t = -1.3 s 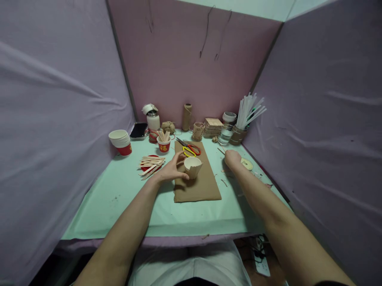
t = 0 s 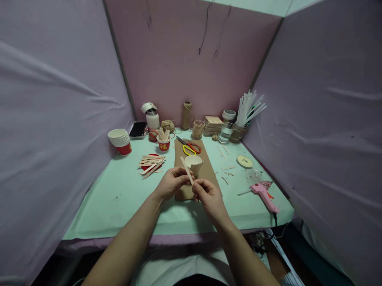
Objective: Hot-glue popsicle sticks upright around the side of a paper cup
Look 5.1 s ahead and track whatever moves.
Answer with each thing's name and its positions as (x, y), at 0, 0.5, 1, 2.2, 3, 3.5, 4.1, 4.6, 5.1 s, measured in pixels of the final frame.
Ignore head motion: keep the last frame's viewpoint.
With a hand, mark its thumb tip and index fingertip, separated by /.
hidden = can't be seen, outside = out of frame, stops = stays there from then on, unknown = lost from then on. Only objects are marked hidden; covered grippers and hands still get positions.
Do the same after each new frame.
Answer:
pink hot glue gun: (264, 195) (264, 195) (264, 190) (213, 199) stops
wooden popsicle stick: (187, 171) (176, 164) (177, 164) (185, 178) stops
left hand: (191, 177)/(191, 174) (177, 166)/(175, 163) (177, 166)/(176, 164) (189, 183)/(190, 179) (189, 186)/(191, 183) stops
right hand: (193, 183)/(192, 187) (244, 184)/(245, 180) (258, 192)/(267, 191) (223, 202)/(208, 201) (222, 203)/(209, 205) (221, 204)/(211, 207) (221, 204)/(212, 211) stops

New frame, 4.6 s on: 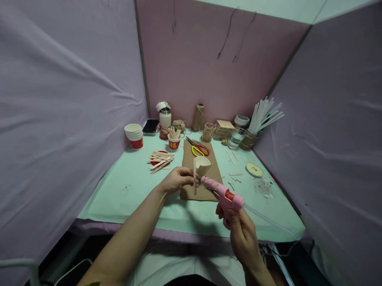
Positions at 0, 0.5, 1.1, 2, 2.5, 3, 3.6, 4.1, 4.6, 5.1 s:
pink hot glue gun: (226, 196) (225, 195) (224, 197) (222, 200) (221, 200) (221, 200) (219, 201) (220, 199) (270, 194) (267, 194)
wooden popsicle stick: (195, 176) (196, 179) (195, 176) (192, 174) (192, 173) (190, 171) (187, 168) (187, 167) (191, 166) (192, 168)
left hand: (197, 182)/(197, 180) (197, 184)/(198, 182) (197, 182)/(197, 179) (195, 178)/(194, 175) (194, 178)/(193, 174) (194, 176)/(192, 173) (189, 171)/(188, 168) (189, 170)/(188, 167) (191, 168)/(191, 167) (191, 170)/(192, 169)
right hand: (228, 208)/(218, 214) (228, 207)/(219, 214) (227, 208)/(219, 215) (224, 209)/(212, 209) (223, 210)/(213, 210) (224, 212)/(214, 215) (223, 213)/(215, 217) (226, 208)/(219, 214) (266, 196)/(271, 193) (264, 195)/(275, 193)

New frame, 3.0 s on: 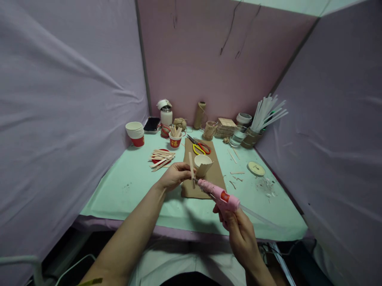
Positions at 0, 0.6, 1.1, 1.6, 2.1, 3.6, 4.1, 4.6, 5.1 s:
pink hot glue gun: (222, 199) (221, 200) (221, 197) (272, 193) (269, 193) (271, 196) stops
left hand: (195, 175)/(193, 172) (190, 169)/(190, 166) (191, 168)/(189, 165) (192, 167)/(192, 165) (192, 169)/(193, 167) stops
right hand: (225, 210)/(216, 213) (224, 211)/(216, 216) (227, 206)/(220, 213) (268, 195)/(273, 192) (265, 194)/(277, 192) (213, 167)/(207, 159) stops

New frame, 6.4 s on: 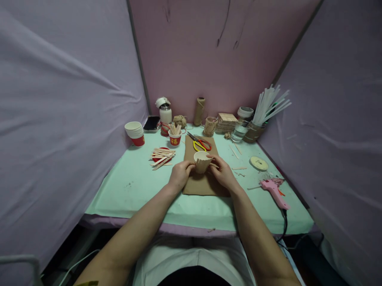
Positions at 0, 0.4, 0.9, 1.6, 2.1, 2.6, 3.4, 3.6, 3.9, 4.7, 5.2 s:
paper cup covered with popsicle sticks: (202, 162) (203, 161) (199, 149) (200, 151) (201, 152) (202, 152) (204, 151) (202, 152) (200, 155) (202, 152) (203, 152)
left hand: (194, 165)/(196, 168) (197, 166)/(201, 157) (198, 145)/(195, 152) (195, 148)/(197, 154) (198, 151)/(202, 154) (198, 152)/(203, 153) (201, 152)/(203, 155) (204, 155)/(205, 155) (201, 153)/(203, 155) (206, 155)/(206, 155) (207, 156)/(207, 155)
right hand: (211, 165)/(206, 156) (212, 165)/(206, 156) (216, 159)/(215, 153) (212, 159)/(211, 161) (213, 159)/(213, 160) (214, 159)/(214, 160) stops

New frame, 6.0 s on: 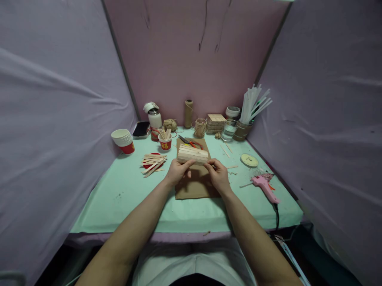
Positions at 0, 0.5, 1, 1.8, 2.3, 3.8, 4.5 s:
left hand: (195, 160)/(194, 165) (195, 159)/(195, 160) (192, 155)/(191, 163) (189, 161)/(190, 163) (190, 164)/(191, 148) (192, 160)/(195, 162) (192, 164)/(195, 163)
right hand: (205, 163)/(206, 166) (205, 163)/(206, 166) (205, 162)/(206, 168) (206, 162)/(206, 165) (206, 164)/(206, 161) (197, 157)/(194, 160) (197, 158)/(196, 160)

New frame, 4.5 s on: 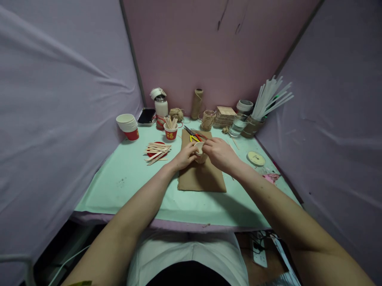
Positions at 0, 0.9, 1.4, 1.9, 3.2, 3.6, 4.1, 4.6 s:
right hand: (204, 150)/(202, 152) (205, 150)/(204, 152) (218, 147)/(217, 138) (205, 160)/(207, 145) (204, 161)/(206, 149) (203, 162)/(205, 149) (204, 160)/(211, 144) (208, 157)/(213, 145)

